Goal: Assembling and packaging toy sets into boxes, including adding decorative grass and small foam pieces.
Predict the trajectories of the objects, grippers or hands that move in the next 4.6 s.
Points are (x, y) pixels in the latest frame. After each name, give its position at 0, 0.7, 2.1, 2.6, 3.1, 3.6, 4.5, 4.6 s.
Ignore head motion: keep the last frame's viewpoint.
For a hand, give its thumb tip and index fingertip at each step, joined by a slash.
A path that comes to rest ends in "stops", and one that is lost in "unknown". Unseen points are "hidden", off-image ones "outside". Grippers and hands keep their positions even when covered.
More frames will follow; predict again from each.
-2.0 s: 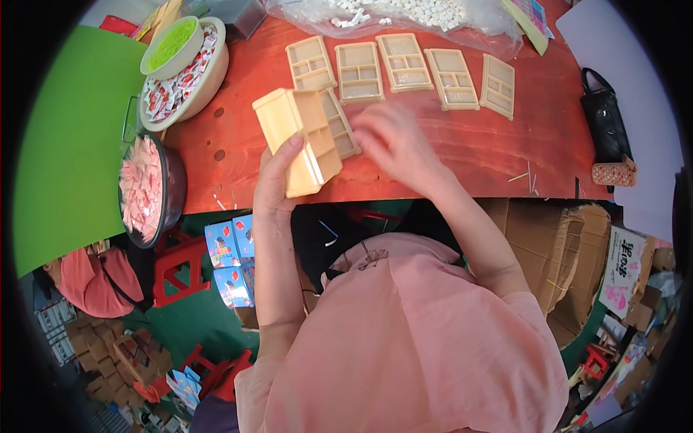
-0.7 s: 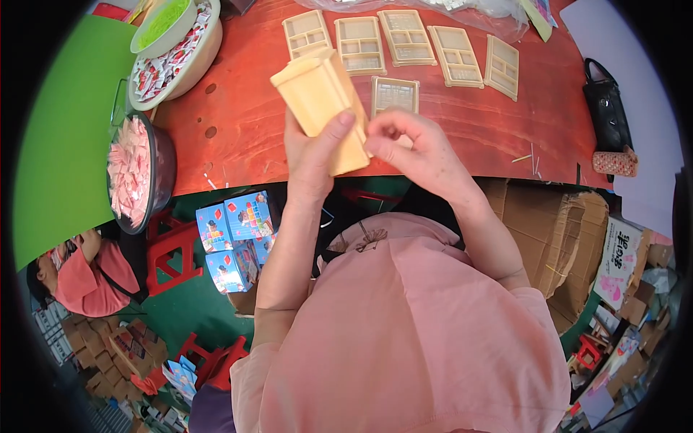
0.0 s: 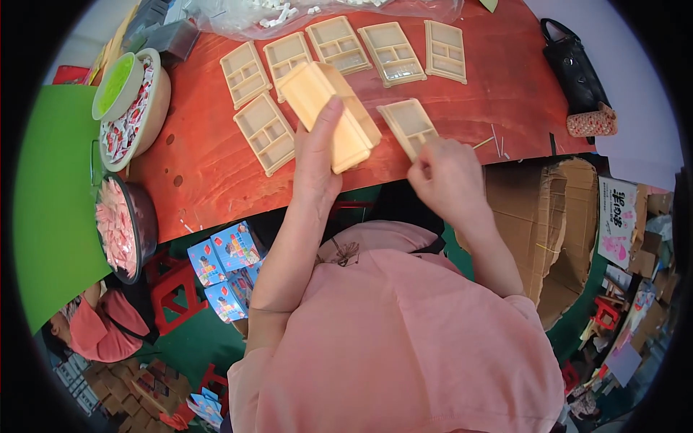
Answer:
stack of beige plastic trays: (328, 115) (337, 102) (430, 104) (407, 104) (406, 132) (291, 189) (188, 149) (185, 151)
beige compartment tray: (266, 132) (266, 132) (266, 132) (266, 132) (266, 132) (266, 132) (253, 138) (254, 138)
beige compartment tray: (321, 125) (321, 125) (321, 125) (321, 125) (321, 125) (309, 111) (320, 133) (321, 133)
beige compartment tray: (410, 129) (372, 111) stops
beige compartment tray: hidden hidden hidden (501, 89) (476, 94) stops
left hand: (342, 99)/(337, 92) (339, 88)/(341, 83) (460, 123)/(403, 83) (437, 106)/(402, 82) (429, 139)/(406, 112) (261, 199)/(301, 163) (173, 150)/(177, 142) (172, 151)/(176, 144)
right hand: (421, 162)/(428, 162) (415, 69)/(412, 67) (453, 131)/(450, 132) (502, 112)/(503, 117) (448, 114)/(459, 102) (327, 157)/(310, 128) (282, 167)/(285, 158) (282, 166)/(285, 158)

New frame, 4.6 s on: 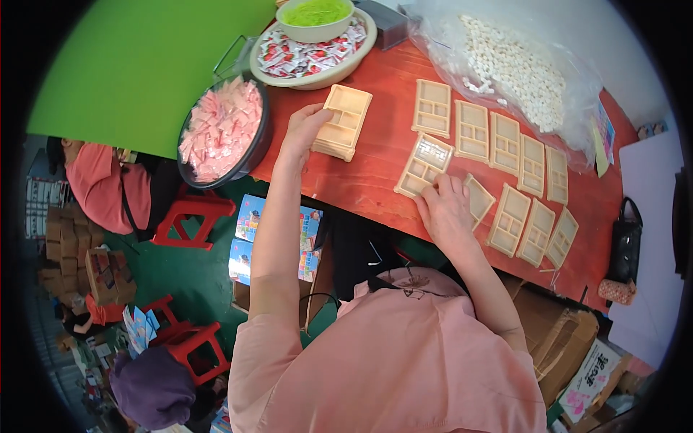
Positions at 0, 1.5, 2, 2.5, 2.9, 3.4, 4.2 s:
stack of beige plastic trays: (342, 122) (307, 135) stops
white bowl of green plastic grass: (315, 15) (315, 15) (313, 16) (339, 21) (465, 195) (513, 269) (508, 259)
left hand: (330, 113)/(329, 107) (241, 85)/(230, 96) (308, 23)/(310, 35) (329, 56)/(335, 40) (425, 206)/(425, 175) (488, 257)/(483, 233) (475, 239)/(473, 221)
right hand: (419, 201)/(426, 196) (453, 161)/(456, 153) (403, 168)/(403, 159) (473, 169)/(475, 160) (484, 217)/(484, 201) (510, 286)/(515, 279) (561, 262)/(562, 255)

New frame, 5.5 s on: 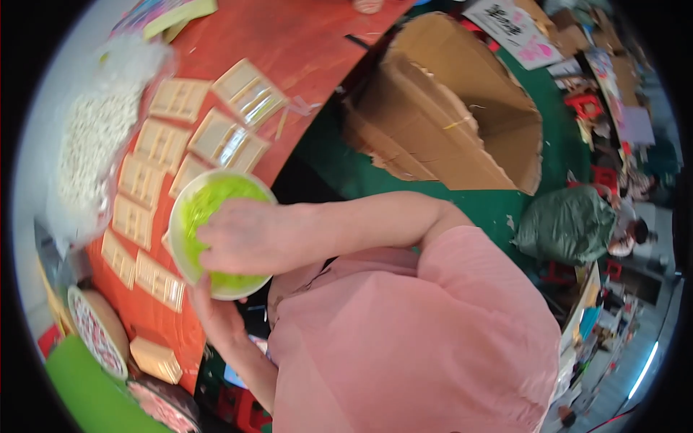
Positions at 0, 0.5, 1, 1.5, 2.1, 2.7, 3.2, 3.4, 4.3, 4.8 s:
white bowl of green plastic grass: (222, 233) (235, 234) (226, 243) (219, 270) (216, 290) (214, 304) (216, 328) (214, 326) (209, 347) (201, 342)
left hand: (198, 269)/(206, 254) (211, 274)/(208, 255) (206, 281)/(204, 265) (205, 308)/(200, 289) (207, 331)/(203, 312) (210, 341)/(204, 324) (216, 364)/(209, 349) (215, 361)/(210, 346) (218, 379)/(211, 365) (209, 373)/(203, 360)
right hand: (236, 264)/(229, 257) (233, 254)/(212, 250) (230, 187)/(222, 184) (237, 281)/(228, 279) (217, 253)/(211, 254) (196, 291)/(192, 289) (211, 255)/(212, 251) (200, 285)/(196, 284) (176, 281)/(173, 279) (172, 265)/(163, 265)

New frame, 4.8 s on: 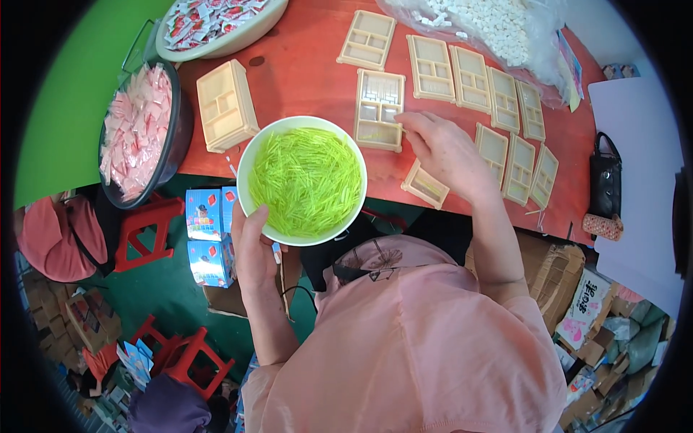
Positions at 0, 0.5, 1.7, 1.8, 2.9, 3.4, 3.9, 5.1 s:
white bowl of green plastic grass: (302, 181) (320, 127) (393, 96) (402, 98) (457, 106) (454, 107) (471, 117) (356, 52)
left hand: (260, 204)/(259, 183) (280, 148)/(279, 141) (364, 103)/(345, 103) (374, 102)/(354, 102) (441, 104)/(413, 96) (434, 104)/(410, 98) (450, 110)/(431, 102) (337, 88)/(331, 73)
right hand: (412, 133)/(402, 117) (365, 55)/(361, 47) (433, 105)/(435, 99) (435, 111)/(436, 108) (487, 129)/(487, 123) (526, 116)/(523, 113) (505, 117)/(501, 106) (508, 151)/(501, 148)

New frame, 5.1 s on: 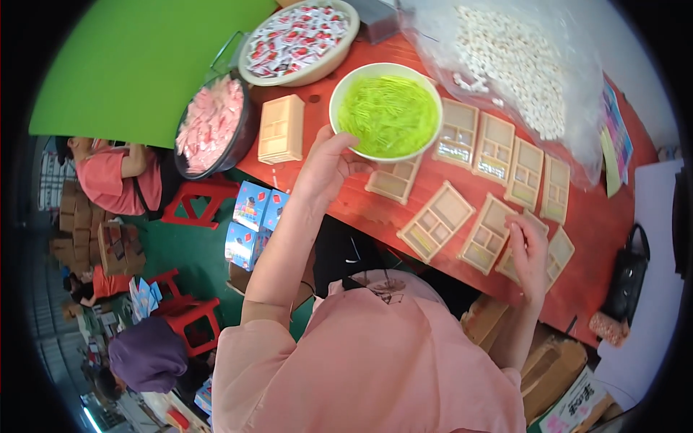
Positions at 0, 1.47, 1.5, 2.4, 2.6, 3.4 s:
white bowl of green plastic grass: (386, 111) (316, 26) (316, 26) hidden hidden hidden
handful of pink packets: hidden hidden hidden (379, 162) (400, 178) (379, 190)
small pink packet: hidden hidden hidden (403, 153) (417, 169) (424, 231)
left hand: (360, 140)/(365, 125) (239, 133)/(229, 117) (239, 131)/(232, 116) (381, 151)/(393, 150) (407, 169)/(417, 170) (391, 185)/(396, 179)
right hand: (515, 226)/(510, 222) (342, 217)/(340, 211) (341, 218)/(340, 211) (402, 162)/(400, 146) (426, 180)/(425, 175) (429, 248)/(433, 246)

